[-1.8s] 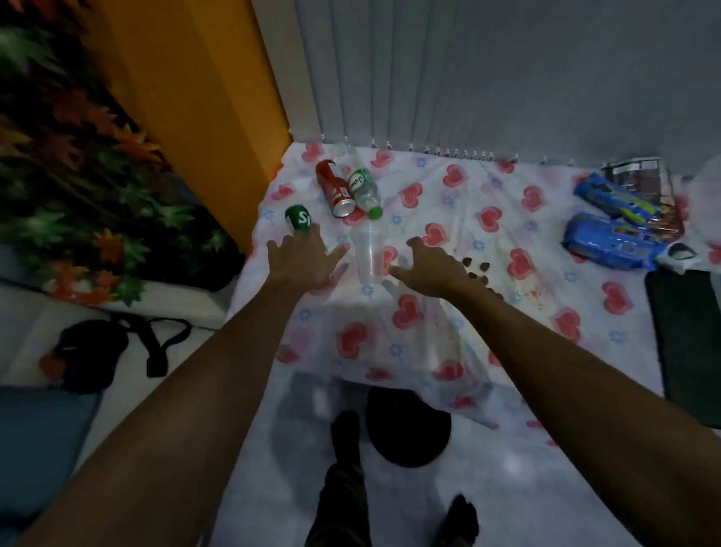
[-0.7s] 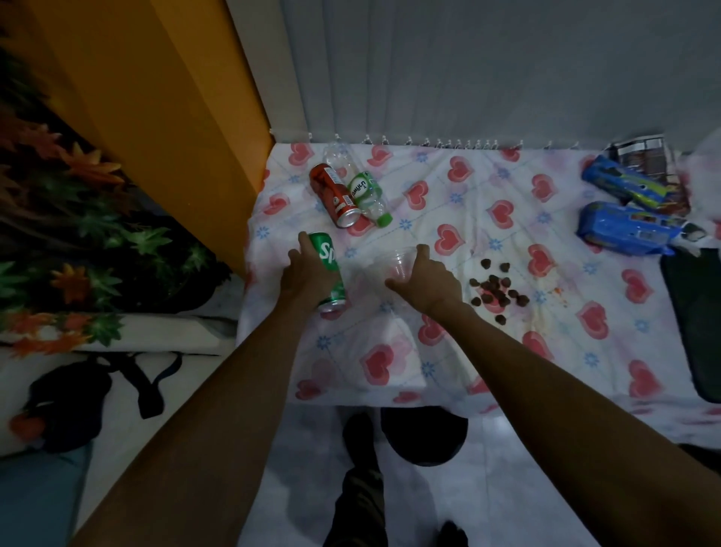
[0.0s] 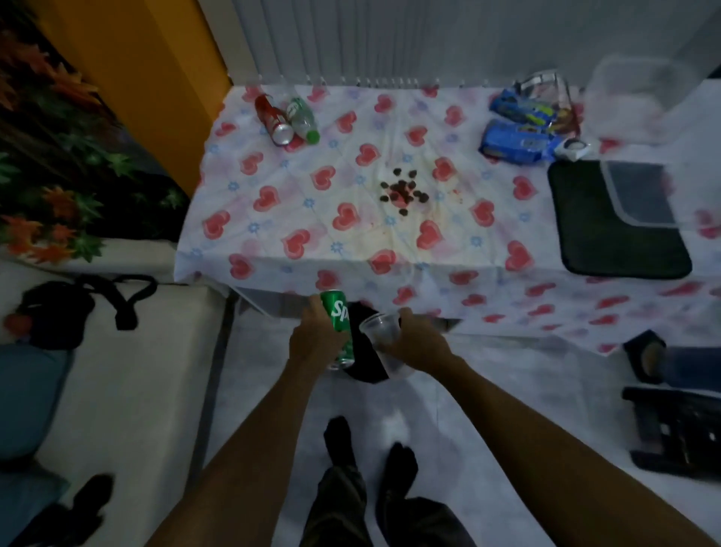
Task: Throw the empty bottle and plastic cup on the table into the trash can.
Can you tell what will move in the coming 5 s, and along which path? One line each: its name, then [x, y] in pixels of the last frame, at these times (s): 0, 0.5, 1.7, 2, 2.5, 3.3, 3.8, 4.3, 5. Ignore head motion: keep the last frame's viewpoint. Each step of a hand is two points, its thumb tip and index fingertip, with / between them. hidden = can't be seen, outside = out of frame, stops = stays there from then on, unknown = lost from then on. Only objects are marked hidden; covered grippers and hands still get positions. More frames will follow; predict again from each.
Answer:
green Sprite can: [339, 327] [358, 360] [366, 350] stops
clear plastic cup: [384, 336] [392, 354] hidden hidden hidden hidden hidden hidden hidden
red soda can: [274, 120] [274, 120] [274, 120] [274, 120] [274, 120] [278, 124] [290, 133] [334, 200] [359, 337]
clear bottle with green label and cap: [300, 115] [300, 115] [300, 115] [300, 115] [300, 115] [301, 121] [318, 141] [367, 219] [395, 355]
left hand: [348, 333]/[320, 308] [369, 355]/[343, 342] [355, 244]/[325, 227] [324, 164]/[284, 138] [286, 101]/[259, 84] [289, 108]/[259, 98] [303, 123]/[273, 117] [362, 207]/[322, 199] [384, 343]/[350, 332]
right hand: [369, 344]/[394, 318] [385, 360]/[409, 352] [376, 257]/[400, 237] [353, 180]/[379, 158] [314, 117]/[337, 104] [281, 112]/[309, 109] [299, 127]/[322, 126] [368, 216]/[385, 221] [404, 350]/[411, 354]

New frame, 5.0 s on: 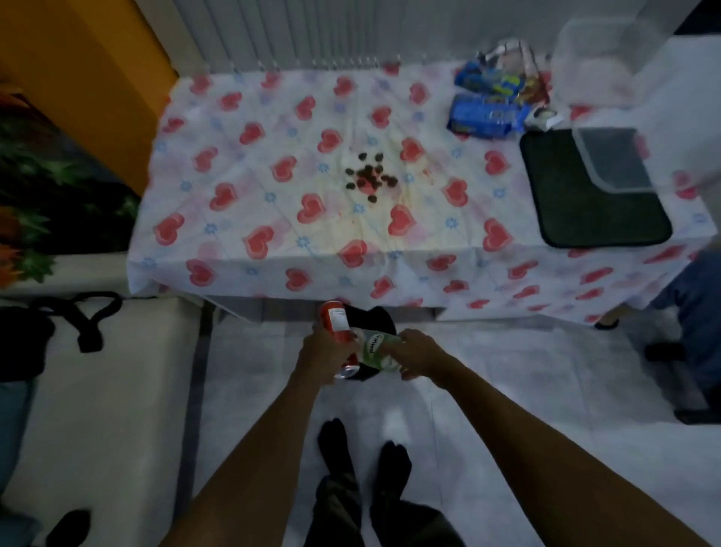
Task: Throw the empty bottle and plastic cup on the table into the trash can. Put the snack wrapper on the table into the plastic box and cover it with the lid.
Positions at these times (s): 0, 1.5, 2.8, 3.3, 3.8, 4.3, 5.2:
red soda can: [339, 335] [355, 332] [355, 332] hidden hidden hidden hidden
wide blue snack packet: [488, 117] [488, 117] [488, 117] [498, 122] [491, 124] [581, 12] [598, 73]
narrow blue and green snack packet: [490, 81] [490, 81] [490, 81] [488, 76] [481, 76] [630, 5] [612, 83]
left hand: [362, 340]/[326, 331] [377, 249]/[353, 247] [518, 74]/[490, 72] [508, 117]/[490, 87] [492, 116]/[484, 95] [603, 12]/outside [610, 74]/[600, 39]
right hand: [382, 345]/[391, 349] [409, 267]/[424, 273] [547, 88]/[556, 93] [505, 77]/[522, 68] [503, 80]/[512, 65] [645, 15]/[661, 3] [649, 71]/[634, 75]

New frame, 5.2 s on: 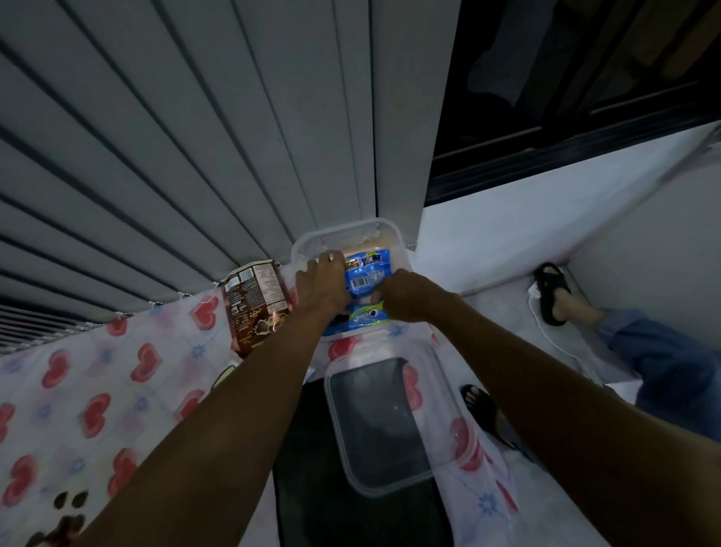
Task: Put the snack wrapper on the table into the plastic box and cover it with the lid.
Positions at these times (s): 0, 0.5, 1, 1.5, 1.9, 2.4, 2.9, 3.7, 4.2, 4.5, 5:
wide blue snack packet: [365, 272] [338, 290] [331, 295] stops
brown snack pouch: [258, 305] [258, 305] [258, 305] [258, 305] [258, 305] [258, 305] [258, 305] [254, 310] [259, 305] [246, 306] [315, 273]
small white snack wrapper: [224, 376] [224, 376] [224, 376] [240, 383] [223, 344] [325, 251] [343, 256] [332, 261] [332, 261] [332, 261] hidden
small white snack wrapper: [282, 387] [282, 387] [282, 387] [269, 389] [256, 371] [353, 258] [361, 248] [357, 254] [357, 254] [357, 254] hidden
left hand: [355, 304]/[337, 259] [324, 287]/[327, 269] [224, 362]/[219, 344] [242, 407]/[228, 359] [227, 371]/[210, 330] [321, 280]/[314, 251] [331, 275]/[334, 256] [250, 318]/[235, 300] [240, 332]/[232, 317] [221, 325]/[210, 309] [290, 300]/[283, 275]
right hand: [390, 304]/[381, 301] [351, 283]/[347, 281] [247, 369]/[248, 341] [265, 418]/[280, 355] [246, 391]/[258, 341] [343, 274]/[365, 247] [373, 268]/[365, 247] [243, 309]/[245, 288] [260, 324]/[278, 298] [242, 311]/[263, 293] [313, 282]/[336, 256]

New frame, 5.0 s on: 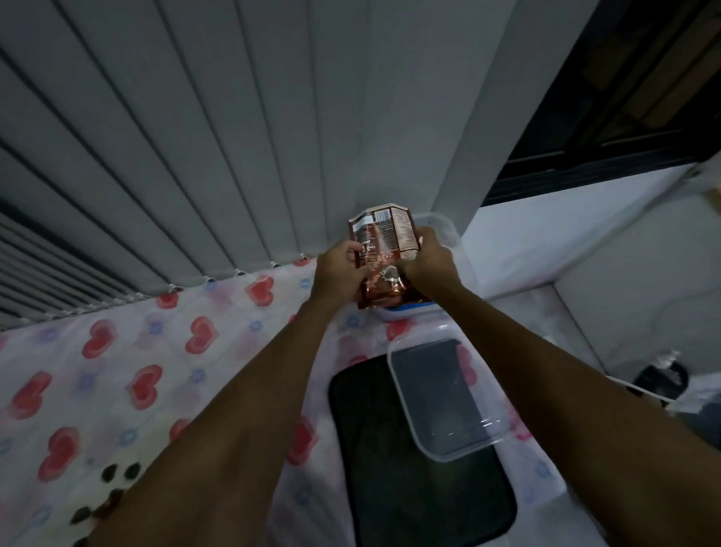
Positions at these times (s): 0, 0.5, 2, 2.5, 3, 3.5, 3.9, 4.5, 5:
brown snack pouch: [385, 254] [408, 265] stops
clear plastic lid: [453, 391] [453, 391] [452, 400] [464, 401] [460, 316] [425, 259] [420, 256] [415, 264] [415, 265]
left hand: [369, 274]/[361, 251] [399, 294]/[397, 266] [417, 438]/[406, 416] [398, 431]/[406, 412] [411, 304]/[395, 292] [379, 259]/[356, 252] [373, 264]/[360, 251] [376, 271]/[357, 263] [375, 272]/[352, 261]
right hand: [392, 258]/[411, 237] [417, 281]/[426, 264] [491, 423]/[516, 394] [546, 406]/[543, 387] [535, 311]/[540, 286] [478, 246]/[480, 233] [470, 241]/[464, 233] [453, 240]/[455, 234] [451, 244]/[451, 241]

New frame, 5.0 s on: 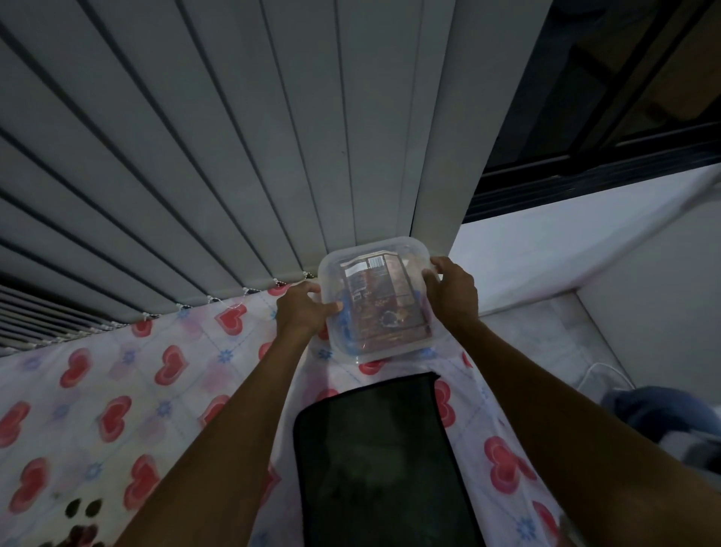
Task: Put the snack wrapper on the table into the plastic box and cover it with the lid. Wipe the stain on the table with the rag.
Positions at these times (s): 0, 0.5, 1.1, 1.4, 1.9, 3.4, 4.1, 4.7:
clear plastic lid: [380, 298] [379, 298] [378, 296] [378, 297] [376, 293] [386, 280] stops
left hand: [342, 302]/[321, 289] [350, 310]/[336, 278] [379, 309]/[339, 273] [380, 311]/[341, 274] [380, 311]/[341, 276] outside outside outside
right hand: [426, 271]/[429, 266] [413, 298]/[429, 270] [401, 269]/[412, 243] [401, 269]/[412, 240] [403, 271]/[411, 246] outside outside outside

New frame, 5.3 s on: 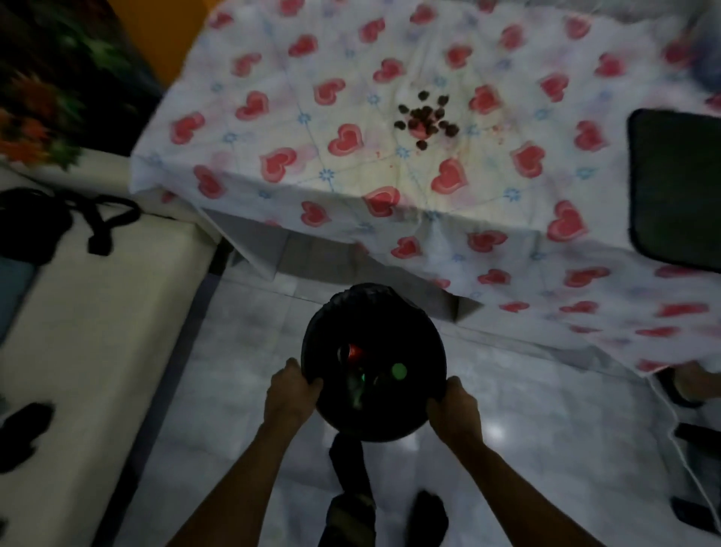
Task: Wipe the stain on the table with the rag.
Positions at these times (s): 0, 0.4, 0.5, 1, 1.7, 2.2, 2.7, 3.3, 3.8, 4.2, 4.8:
black trash can: [374, 362] [429, 380] [446, 374] [462, 309] [430, 284] [437, 280] [437, 273] [407, 294] [397, 293] stops
dark green rag: [678, 189] [678, 189] [678, 189] [678, 189] [678, 189] [709, 197] [701, 137] [522, 43] [455, 103] [455, 110] [443, 178]
left hand: [321, 377]/[304, 380] [346, 397]/[322, 396] [356, 392]/[332, 386] [357, 309]/[355, 300] [339, 277]/[331, 274] [340, 274]/[332, 272] [344, 267]/[326, 265] [314, 281]/[298, 275] [311, 271]/[297, 270] [313, 275]/[296, 271] [315, 268]/[304, 264]
right hand: [437, 398]/[444, 397] [511, 421]/[526, 417] [531, 418]/[546, 415] [537, 353]/[549, 362] [673, 205]/[708, 191] [676, 216]/[684, 209] outside outside [424, 87]/[427, 83] [421, 103]/[417, 99] [411, 194]/[405, 186]

